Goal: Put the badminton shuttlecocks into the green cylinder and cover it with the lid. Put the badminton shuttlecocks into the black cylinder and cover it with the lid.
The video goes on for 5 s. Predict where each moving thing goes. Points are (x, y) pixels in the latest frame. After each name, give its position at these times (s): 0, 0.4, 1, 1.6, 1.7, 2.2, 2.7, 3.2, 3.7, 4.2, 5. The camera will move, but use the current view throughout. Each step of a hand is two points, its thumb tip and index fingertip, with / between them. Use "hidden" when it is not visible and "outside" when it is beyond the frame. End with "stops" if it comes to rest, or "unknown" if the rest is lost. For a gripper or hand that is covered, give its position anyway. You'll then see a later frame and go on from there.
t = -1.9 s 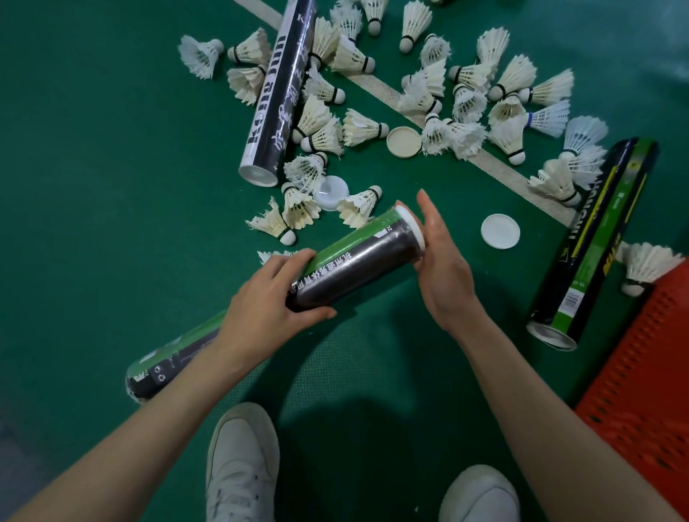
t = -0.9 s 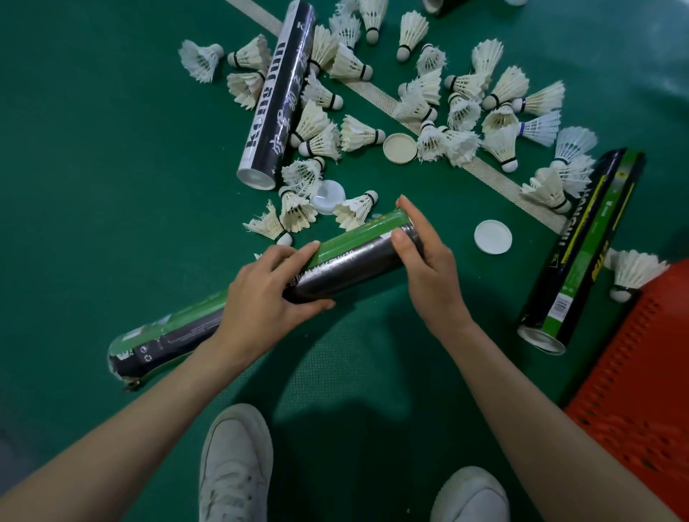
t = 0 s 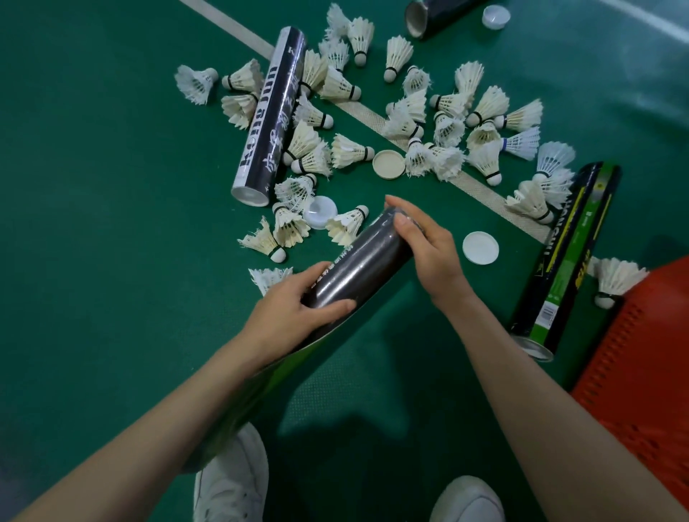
worn green and black tube: (301, 328) (359, 292) (370, 303) (360, 300) stops
black and green tube with yellow stripes: (565, 260) (565, 260) (565, 260) (534, 160) (511, 150) (470, 178) (326, 237) (256, 264) (187, 300) (176, 313) (216, 304)
black shuttlecock: hidden hidden (328, 286) (328, 286) (328, 286) (328, 286) (328, 286) (328, 286) (314, 283) (342, 219) hidden
left hand: (360, 305)/(343, 267) (407, 246)/(380, 224) (396, 284)/(413, 255) (447, 208)/(448, 220) (438, 180)/(450, 201) (353, 257)/(361, 196) (337, 261)/(333, 191) (330, 266)/(313, 199) (265, 278)/(235, 228) (254, 287)/(219, 239) (280, 297)/(252, 239)
right hand: (397, 218)/(384, 202) (422, 239)/(431, 223) (520, 268)/(575, 245) (501, 152)/(503, 166) (474, 136)/(475, 160) (445, 154)/(453, 167) (407, 181)/(481, 196) (369, 196)/(391, 167) (312, 288)/(318, 246) (331, 234)/(345, 207) (352, 215)/(332, 200)

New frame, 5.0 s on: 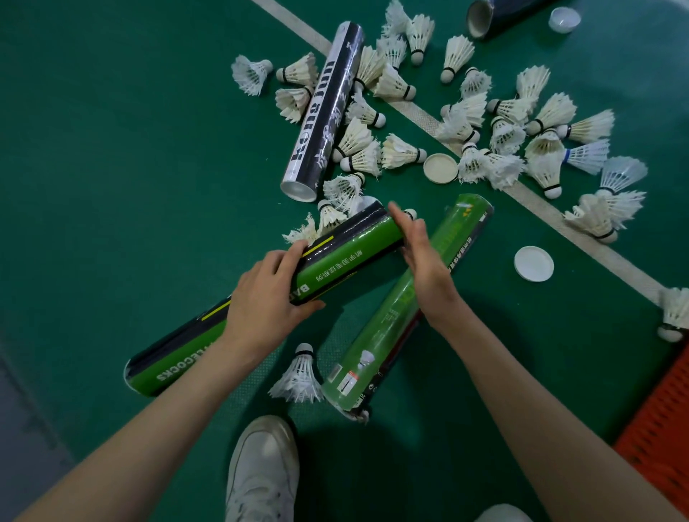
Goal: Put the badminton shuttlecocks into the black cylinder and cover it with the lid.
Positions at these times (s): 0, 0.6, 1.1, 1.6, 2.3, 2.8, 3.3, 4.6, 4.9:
black and green tube with yellow stripes: (266, 299) (211, 335) (215, 324) (270, 314) (252, 318) (218, 300) (238, 306) (269, 294) (253, 294)
white shuttlecock: (297, 376) (289, 383) (321, 304) (420, 225) (385, 234) (317, 200) hidden hidden hidden
white shuttlecock: (333, 221) (333, 221) (333, 221) (333, 221) (333, 221) (333, 227) (401, 217) hidden hidden
left hand: (326, 297)/(304, 236) (278, 324)/(253, 270) (280, 310)/(249, 259) (330, 313)/(307, 251) (316, 311)/(291, 254) (277, 287)/(241, 241) (298, 301)/(273, 245) (330, 298)/(308, 237) (315, 289)/(290, 231)
right hand: (414, 220)/(390, 203) (324, 358)/(280, 359) (340, 310)/(335, 289) (424, 237)/(419, 236) (407, 210)/(387, 207) (358, 242)/(336, 217) (403, 202)/(412, 207) (395, 222)/(391, 192) (412, 235)/(388, 193)

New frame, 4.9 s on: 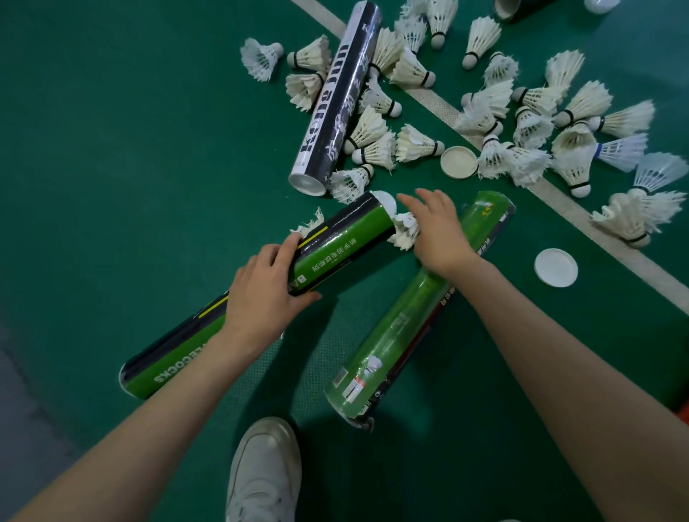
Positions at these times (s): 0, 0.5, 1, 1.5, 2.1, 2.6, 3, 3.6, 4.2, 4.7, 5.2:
black and green tube with yellow stripes: (257, 295) (245, 316) (273, 317) (273, 311) (232, 298) (258, 299) (325, 314) (398, 302) (428, 307) (428, 309) (421, 330)
white shuttlecock: (405, 230) (412, 205) (411, 228) hidden hidden hidden hidden hidden hidden hidden hidden
white shuttlecock: (350, 183) (350, 183) (350, 183) (350, 183) (350, 183) (408, 181) (486, 229) (605, 251) (635, 267) (632, 273) (635, 302)
white shuttlecock: outside outside outside outside outside outside outside outside outside (663, 388) outside
left hand: (322, 290)/(297, 229) (313, 306)/(289, 247) (336, 319)/(315, 253) (341, 307)/(314, 244) (293, 280)/(255, 232) (326, 293)/(297, 234) (388, 332)/(369, 253) (497, 316)/(486, 241) (533, 327)/(520, 258) (531, 330)/(519, 261) (521, 358)/(511, 283)
right hand: (428, 235)/(403, 189) (398, 213)/(411, 171) (418, 216)/(402, 199) (410, 201)/(384, 192) (367, 216)/(361, 174) (426, 180)/(427, 192) (501, 225)/(486, 220) (618, 252)/(608, 243) (682, 315)/outside (618, 286)/(633, 281) (608, 363)/(662, 343)

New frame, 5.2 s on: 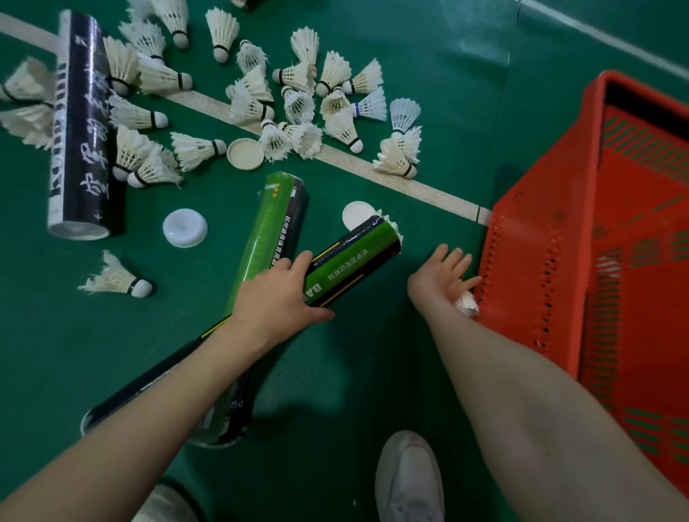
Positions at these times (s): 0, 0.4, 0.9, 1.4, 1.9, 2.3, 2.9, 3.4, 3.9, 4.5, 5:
black and green tube with yellow stripes: (245, 326) (219, 354) (120, 372) (119, 361) (90, 380) (44, 381) (43, 391) (107, 362) (156, 318) (197, 279) (197, 284)
white shuttlecock: (466, 303) (393, 244) (303, 232) (264, 267) hidden hidden hidden hidden hidden hidden hidden
ragged white shuttlecock: (116, 279) (116, 279) (116, 279) (116, 279) (116, 279) (116, 279) (166, 251) (253, 180) (275, 170) (309, 153) (310, 162)
left hand: (337, 308)/(310, 249) (313, 329)/(281, 269) (229, 321)/(190, 255) (209, 359)/(193, 281) (192, 355)/(160, 286) (100, 344)/(34, 313) (97, 351)/(22, 324) (199, 324)/(147, 262) (240, 287)/(195, 226) (278, 252)/(244, 196) (278, 260)/(246, 205)
right hand: (422, 275)/(447, 243) (386, 240)/(404, 230) (324, 205)/(317, 209) (295, 180)/(253, 205) (217, 199)/(194, 222) (165, 272)/(156, 252) (162, 260)/(178, 252) (250, 177)/(252, 156) (304, 171)/(284, 166) (372, 167)/(370, 143) (408, 182)/(407, 163)

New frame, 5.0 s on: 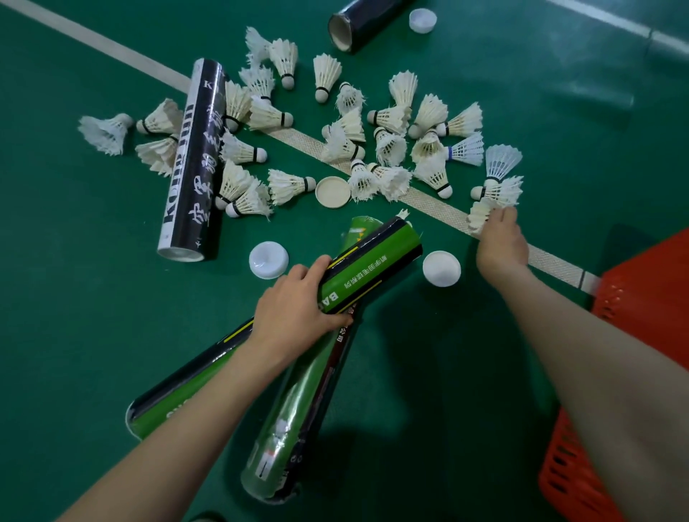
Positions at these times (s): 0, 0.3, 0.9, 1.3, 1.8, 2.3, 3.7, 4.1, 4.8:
black and green tube with yellow stripes: (274, 327) (265, 340) (227, 373) (230, 362) (236, 263) (234, 213) (243, 178) (257, 178) (286, 173)
white shuttlecock: (483, 214) (464, 204) (378, 237) (373, 236) (365, 165) (371, 119) hidden hidden hidden
white shuttlecock: (392, 181) (392, 181) (392, 181) (392, 181) hidden hidden (387, 177) (433, 116) hidden
left hand: (355, 313)/(331, 252) (348, 324)/(322, 261) (305, 360)/(277, 289) (306, 356)/(276, 282) (299, 271)/(273, 206) (299, 213)/(279, 153) (320, 184)/(304, 134) (325, 197)/(323, 138) (359, 191)/(357, 121)
right hand: (501, 238)/(501, 216) (484, 219)/(480, 195) (391, 234)/(386, 245) (391, 226)/(380, 248) (383, 151)/(374, 166) (371, 115)/(351, 132) (393, 166)/(397, 169) (443, 114)/(454, 95) (448, 111)/(445, 108)

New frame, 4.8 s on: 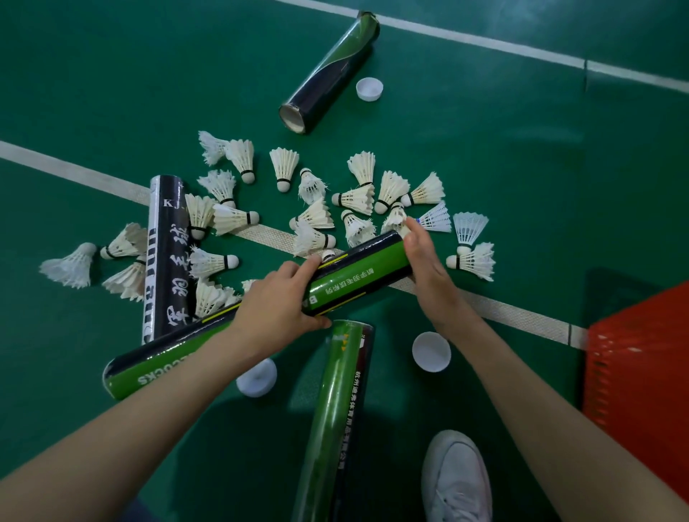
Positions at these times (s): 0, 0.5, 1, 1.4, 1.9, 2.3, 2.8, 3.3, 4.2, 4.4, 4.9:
black and green tube with yellow stripes: (258, 314) (266, 331) (266, 325) (279, 318) (265, 325) (260, 330) (258, 334) (278, 320) (272, 327) (251, 334) (248, 327)
white shuttlecock: (474, 260) (473, 257) (431, 248) (425, 245) (411, 246) hidden hidden hidden hidden hidden hidden
bluish-white shuttlecock: (468, 229) (468, 229) (468, 229) (468, 229) (468, 229) (468, 229) (470, 227) (458, 260) (408, 237) hidden hidden
left hand: (335, 315)/(321, 243) (353, 327)/(339, 263) (348, 321)/(334, 257) (348, 324)/(330, 251) (341, 328)/(325, 256) (342, 329)/(324, 256) (340, 326)/(318, 262) (354, 313)/(333, 253) (348, 329)/(328, 260) (336, 329)/(318, 261) (317, 316)/(287, 253)
right hand: (408, 234)/(405, 217) (464, 269)/(464, 260) (440, 253)/(438, 222) (438, 224)/(423, 212) (416, 232)/(394, 225) (409, 225)/(388, 214) (460, 241)/(465, 230) (460, 245)/(462, 232) (413, 222)/(400, 200) (400, 233)/(390, 219) (418, 259)/(400, 236)

